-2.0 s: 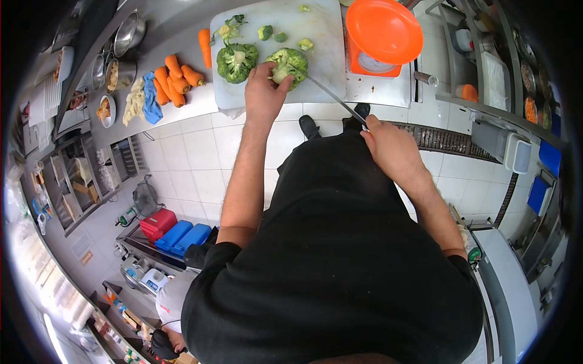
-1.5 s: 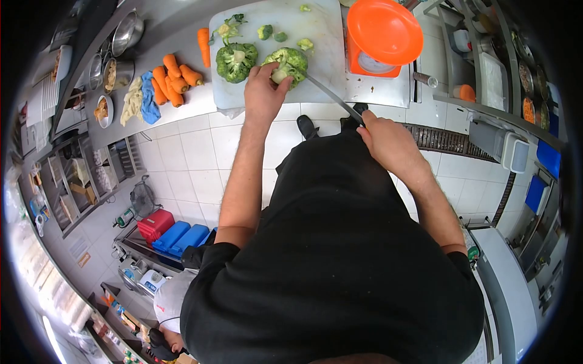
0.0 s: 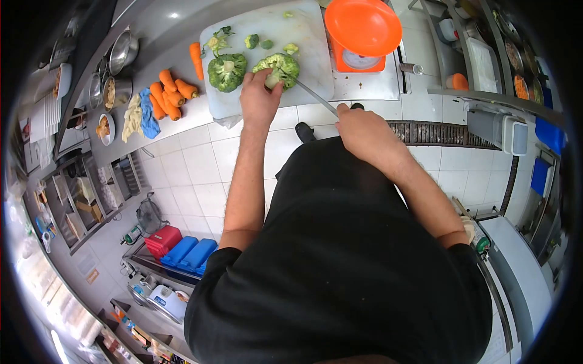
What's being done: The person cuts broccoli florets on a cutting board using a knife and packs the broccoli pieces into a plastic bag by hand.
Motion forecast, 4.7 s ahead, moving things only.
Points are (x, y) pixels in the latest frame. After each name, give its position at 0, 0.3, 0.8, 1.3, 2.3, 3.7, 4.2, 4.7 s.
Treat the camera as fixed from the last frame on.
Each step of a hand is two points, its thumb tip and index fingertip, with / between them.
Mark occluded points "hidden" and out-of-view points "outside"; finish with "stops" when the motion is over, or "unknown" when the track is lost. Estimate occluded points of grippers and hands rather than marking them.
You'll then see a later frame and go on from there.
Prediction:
knife with yellow handle: (330, 107) (332, 102) (340, 81) (334, 108) (331, 101) (323, 87) (327, 84) (324, 104)
left hand: (281, 83)/(270, 72) (279, 83)/(267, 71) (271, 68)/(256, 63) (267, 65)/(256, 69) (260, 63)/(257, 71) (266, 71)/(257, 61) (262, 70)/(249, 74) (257, 67)/(249, 77)
right hand: (339, 124)/(347, 117) (342, 119)/(349, 110) (350, 100)/(361, 95) (345, 126)/(355, 121) (342, 119)/(351, 113) (332, 104)/(340, 98) (336, 101)/(345, 93) (336, 121)/(344, 113)

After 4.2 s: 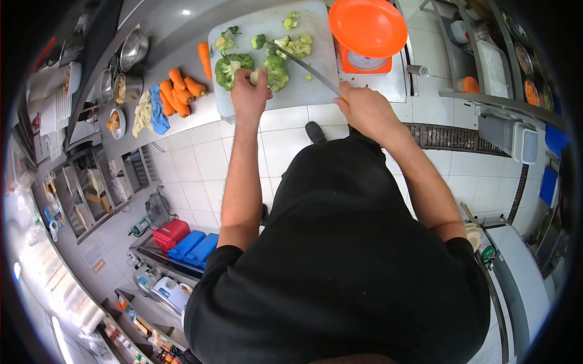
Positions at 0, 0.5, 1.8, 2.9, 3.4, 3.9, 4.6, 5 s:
knife with yellow handle: (330, 86) (326, 105) (323, 97) (319, 99) (329, 93) (330, 96) (324, 98) (310, 97)
broccoli head with pale stalk: (272, 74) (271, 74) (273, 73) (268, 71) (265, 72) (265, 73) (262, 78) (261, 79)
left hand: (267, 70)/(254, 74) (262, 68)/(254, 77) (268, 71)/(256, 70) (256, 67)/(253, 77) (261, 72)/(249, 70) (264, 79)/(256, 69) (261, 86)/(252, 74) (261, 87)/(251, 76)
right hand: (338, 102)/(347, 95) (338, 123)/(346, 114) (332, 111)/(338, 105) (330, 114)/(336, 110) (343, 107)/(349, 102) (342, 111)/(349, 106) (331, 109)/(344, 113) (312, 106)/(323, 110)

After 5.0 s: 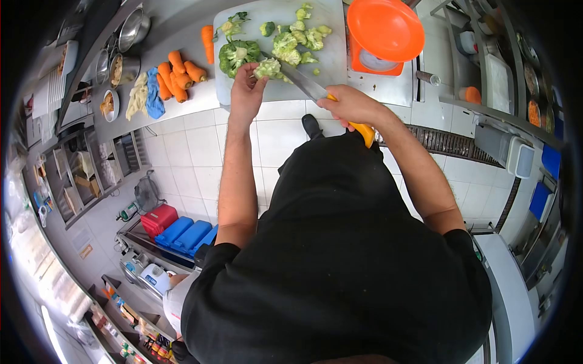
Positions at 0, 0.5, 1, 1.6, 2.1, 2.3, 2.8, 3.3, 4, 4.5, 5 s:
knife with yellow handle: (318, 93) (312, 88) (321, 87) (347, 89) (340, 86) (336, 87) (325, 79) (327, 78) (329, 85) (329, 95) (328, 104)
broccoli head with pale stalk: (267, 69) (268, 72) (227, 93) (223, 86) stops
left hand: (267, 77)/(257, 65) (265, 79)/(258, 71) (232, 94)/(220, 95) (266, 83)/(252, 74) (281, 69)/(277, 61) (280, 68)/(277, 60) (281, 70)/(276, 62) (284, 75)/(277, 69) (288, 70)/(273, 66) (287, 70)/(274, 66) (285, 77)/(273, 72)
right hand: (320, 102)/(330, 107) (312, 99)/(324, 105) (329, 102)/(340, 99) (362, 107)/(371, 100) (360, 107)/(368, 99) (356, 109)/(365, 103) (345, 94)/(349, 88) (344, 93)/(352, 86) (347, 102)/(354, 92) (346, 116)/(357, 108) (343, 126)/(354, 118)

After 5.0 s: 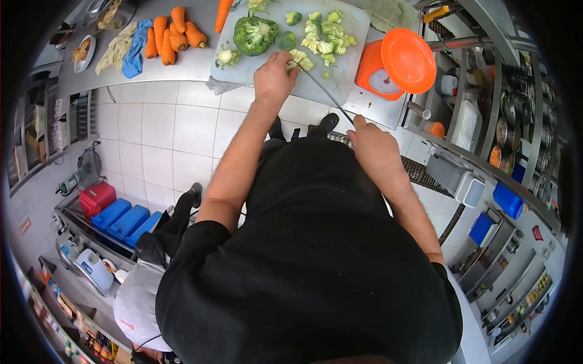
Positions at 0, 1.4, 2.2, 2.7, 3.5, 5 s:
knife with yellow handle: (342, 109) (365, 90) (359, 92) (360, 91) (344, 75) (341, 83)
handful of broccoli florets: hidden (320, 46) (323, 37) (323, 32) (285, 1) (252, 103)
handful of broccoli florets: hidden hidden hidden hidden (305, 59) (301, 79)
left hand: (297, 70)/(288, 61) (325, 67)/(294, 23) (330, 54)/(330, 26) (328, 45)/(328, 19) (304, 8)/outside (242, 99)/(244, 95)
right hand: (351, 134)/(362, 129) (359, 109)/(368, 110) (358, 109)/(366, 106) (359, 112)/(367, 111) (334, 97)/(350, 80) (287, 97)/(286, 80)

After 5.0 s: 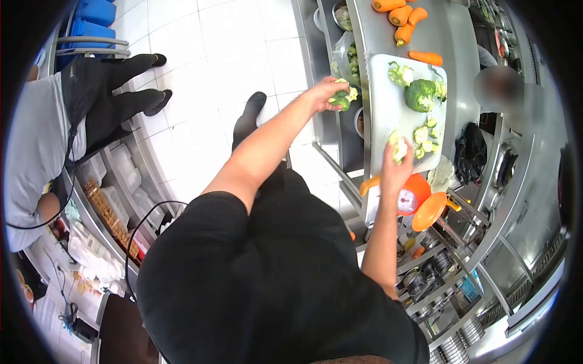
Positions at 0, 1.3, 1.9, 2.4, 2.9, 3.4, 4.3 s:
clear plastic bag of broccoli: (346, 59) (342, 45) (345, 40) (344, 37) (335, 43) (332, 42) (330, 41)
left hand: (350, 88)/(346, 85) (371, 56)/(373, 55) (350, 58)/(349, 57) (351, 56)/(353, 54) (344, 56)/(345, 55) stops
right hand: (387, 144)/(398, 137) (359, 65)/(366, 65) (361, 42)/(366, 41) (360, 44)/(366, 43) (367, 57)/(374, 54) (358, 57)/(367, 52) (383, 74)/(388, 76)

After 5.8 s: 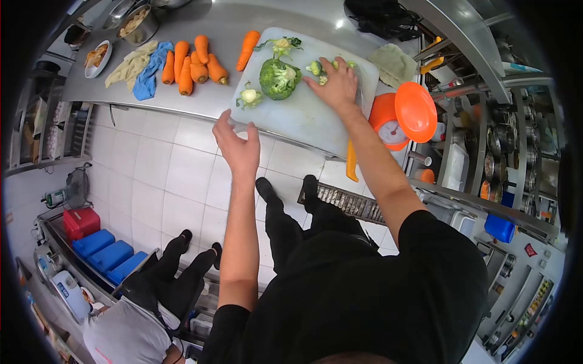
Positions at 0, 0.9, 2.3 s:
broccoli head with pale stalk: (249, 96) (261, 35) (200, 131)
leafy broccoli stem: (281, 45) (281, 45) (209, 111)
small bunch of broccoli pieces: (322, 70) (344, 64) (336, 71)
left hand: (252, 125)/(229, 111) (275, 39)/(258, 29) (213, 125)/(199, 106)
right hand: (307, 80)/(322, 60) (340, 69)/(347, 61) (329, 69)/(329, 68)

